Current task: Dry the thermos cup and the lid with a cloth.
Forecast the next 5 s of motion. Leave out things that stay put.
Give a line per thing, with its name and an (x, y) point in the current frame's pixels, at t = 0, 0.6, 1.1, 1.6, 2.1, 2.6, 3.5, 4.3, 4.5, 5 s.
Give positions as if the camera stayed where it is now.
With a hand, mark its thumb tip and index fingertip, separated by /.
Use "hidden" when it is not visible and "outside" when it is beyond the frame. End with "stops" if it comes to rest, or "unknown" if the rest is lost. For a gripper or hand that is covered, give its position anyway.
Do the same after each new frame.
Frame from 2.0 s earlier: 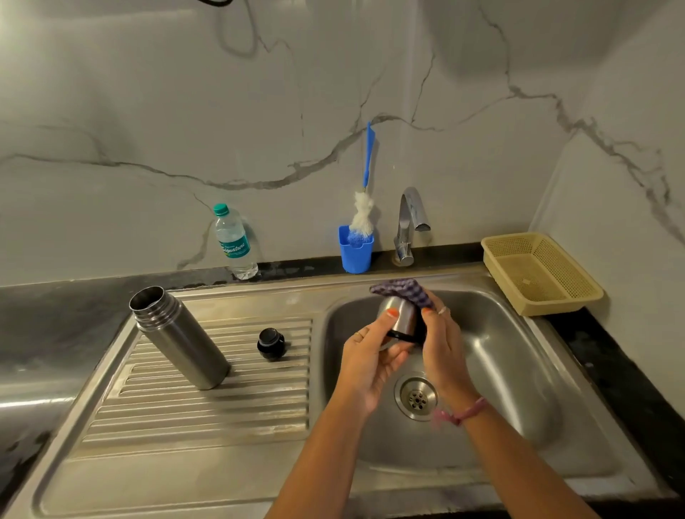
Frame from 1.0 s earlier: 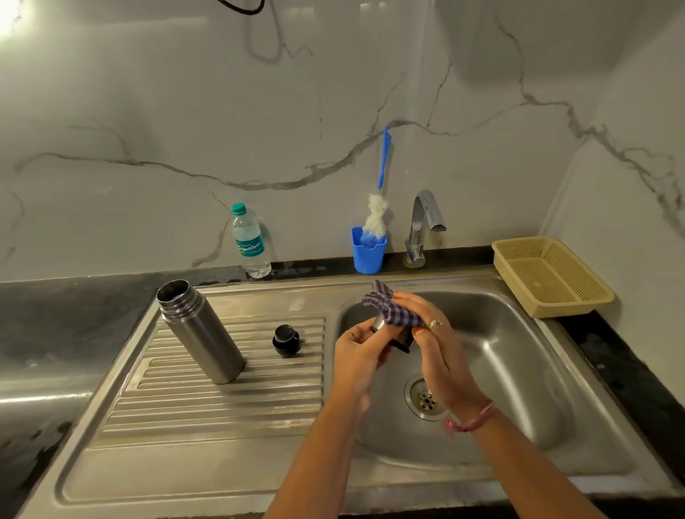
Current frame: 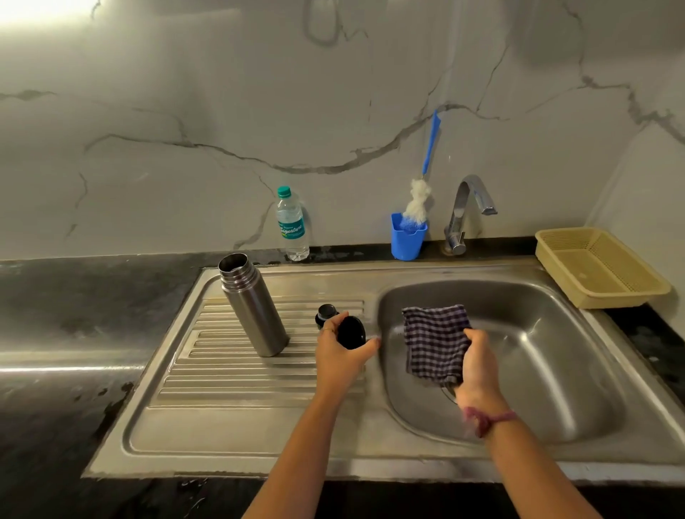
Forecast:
steel thermos cup with black interior: (349, 335) (325, 357) stops
purple checked cloth: (436, 342) (434, 350) (434, 350) (431, 338) (422, 347) (418, 343) (437, 353) (574, 340) (600, 313) (605, 258)
left hand: (380, 341)/(350, 315) (344, 367)/(307, 327) (348, 365)/(308, 323) (384, 338)/(379, 329) (388, 334)/(424, 342) (401, 333)/(429, 339) (391, 322)/(415, 329) (516, 297)/(549, 289) (554, 266)/(574, 264) (580, 228)/(598, 214)
right hand: (463, 332)/(446, 326) (459, 342)/(443, 335) (461, 342)/(445, 336) (456, 325)/(439, 322) (445, 334)/(449, 323) (421, 335)/(423, 326) (479, 345)/(467, 345) (625, 367)/(666, 352) (653, 338)/(658, 327) (650, 284)/(648, 271)

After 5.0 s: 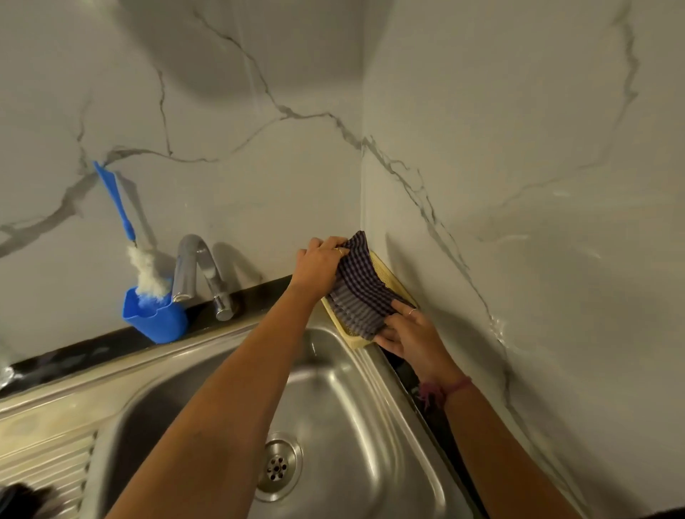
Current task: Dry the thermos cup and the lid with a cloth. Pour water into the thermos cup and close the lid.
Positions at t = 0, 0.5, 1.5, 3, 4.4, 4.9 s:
clear plastic water bottle with teal label: (3, 375) (3, 375) (3, 375) (3, 375) outside outside
left hand: (332, 265)/(348, 245) (345, 267)/(355, 257) (307, 319)/(318, 309) outside outside outside
right hand: (387, 323)/(390, 303) (375, 318)/(375, 319) (362, 321)/(366, 325) outside outside outside

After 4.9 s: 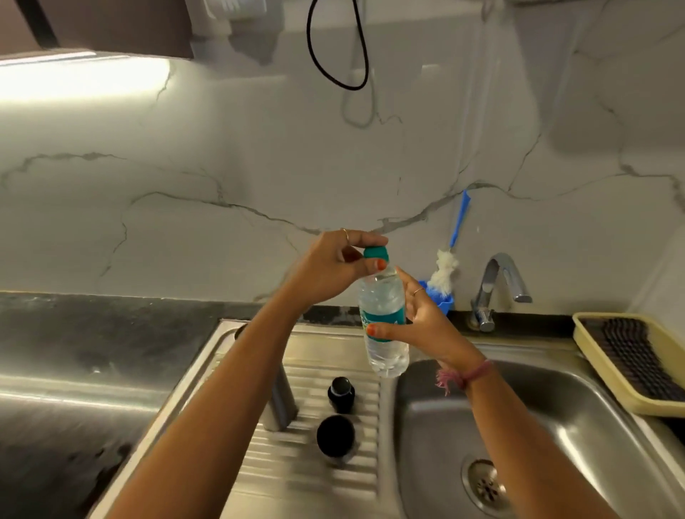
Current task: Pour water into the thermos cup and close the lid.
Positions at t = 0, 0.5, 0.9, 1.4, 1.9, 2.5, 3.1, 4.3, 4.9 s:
clear plastic water bottle with teal label: (383, 318) (454, 383) (470, 384) (463, 405) (456, 411) (454, 413) (446, 431) (454, 425) (491, 408)
teal bottle cap: (376, 255) (469, 321) (490, 322) (480, 343) (465, 341) (369, 423) outside outside outside
stainless steel thermos flask: (278, 394) (278, 394) (278, 394) (278, 394) (278, 394) (278, 394) (278, 394) (269, 372) (354, 336)
left hand: (379, 263)/(385, 242) (476, 331)/(480, 304) (516, 325)/(496, 304) (504, 343)/(520, 325) (474, 349)/(474, 315) (384, 438)/(374, 410) outside/(354, 495) (287, 375)/(258, 357) (379, 351)/(352, 317)
right hand: (368, 331)/(389, 270) (440, 396)/(438, 360) (449, 393)/(460, 358) (443, 418)/(454, 380) (434, 420)/(450, 386) (429, 422)/(440, 400) (414, 438)/(427, 414) (422, 427)/(434, 404) (463, 412)/(479, 393)

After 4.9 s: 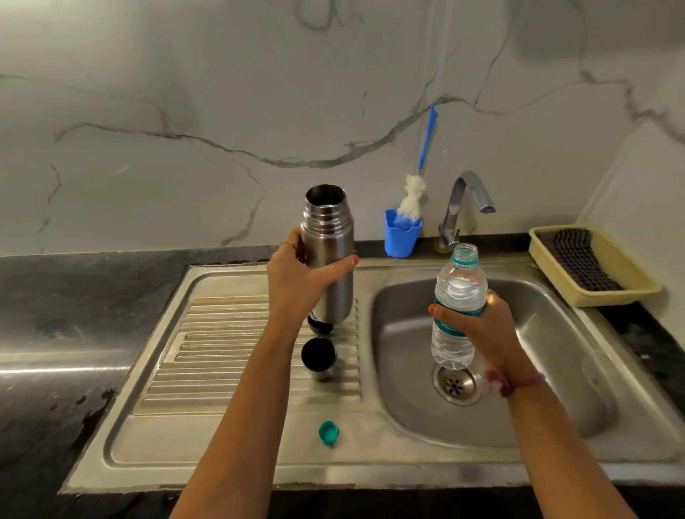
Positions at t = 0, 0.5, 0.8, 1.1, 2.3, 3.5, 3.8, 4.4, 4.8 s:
clear plastic water bottle with teal label: (458, 309) (521, 297) (551, 280) (553, 276) (574, 266) (586, 253) (589, 252) (591, 246) (591, 243)
stainless steel thermos flask: (329, 257) (433, 301) (456, 314) (465, 321) (464, 326) (462, 331) stops
left hand: (354, 262)/(325, 233) (460, 313)/(426, 273) (484, 328)/(442, 284) (492, 335)/(453, 285) (493, 338)/(454, 292) (489, 344)/(452, 298) stops
right hand: (433, 311)/(447, 294) (494, 305)/(508, 283) (519, 300)/(532, 260) (522, 296)/(528, 250) (536, 279)/(544, 242) (550, 268)/(557, 229) (551, 267)/(558, 227) (551, 262)/(559, 224) (551, 262)/(560, 222)

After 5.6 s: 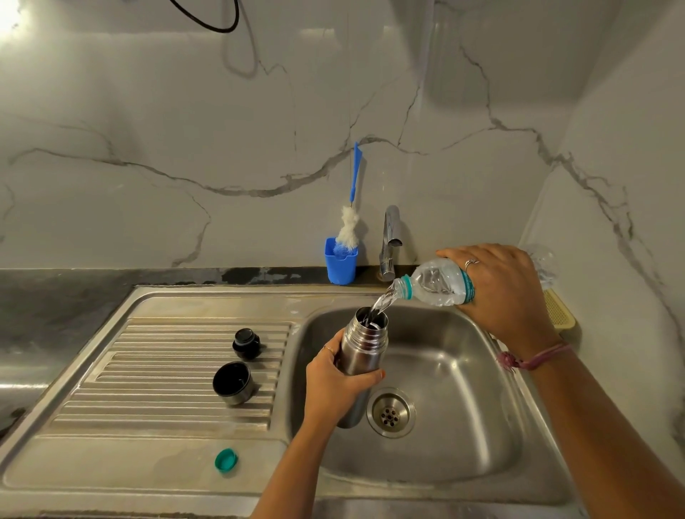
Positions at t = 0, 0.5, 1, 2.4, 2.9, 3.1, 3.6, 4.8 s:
clear plastic water bottle with teal label: (472, 277) (474, 278) (478, 275) (480, 265) (482, 256) (481, 251) (472, 240) (441, 231)
right hand: (440, 297)/(446, 255) (441, 295)/(445, 255) (447, 291)/(447, 252) (456, 273)/(448, 241) (464, 261)/(446, 231) (463, 253)/(443, 228) (456, 236)/(430, 224) (425, 234)/(397, 227)

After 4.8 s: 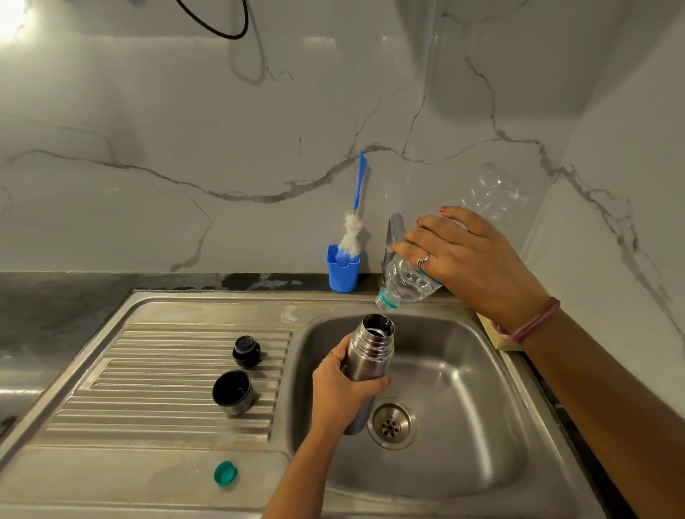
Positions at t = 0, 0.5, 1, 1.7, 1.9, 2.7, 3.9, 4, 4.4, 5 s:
clear plastic water bottle with teal label: (449, 241) (435, 242) (420, 238) (377, 253) (357, 268) (334, 315) (333, 351) (333, 354) (332, 380) (334, 399)
stainless steel thermos flask: (366, 371) (358, 366) (341, 359) (276, 318) (237, 302) (166, 318) (170, 331) stops
left hand: (389, 384)/(366, 338) (381, 379)/(360, 332) (365, 370)/(344, 324) (299, 325)/(280, 287) (259, 307)/(242, 276) (187, 319)/(165, 297) (193, 341)/(161, 310) (193, 350)/(150, 317) (212, 423)/(185, 404) (241, 467)/(243, 442)
right hand: (433, 243)/(405, 236) (419, 247)/(392, 236) (404, 242)/(377, 230) (356, 271)/(359, 220) (330, 285)/(341, 242) (305, 329)/(331, 284) (311, 362)/(330, 322) (311, 365)/(330, 324) (312, 390)/(330, 349) (311, 409)/(336, 368)

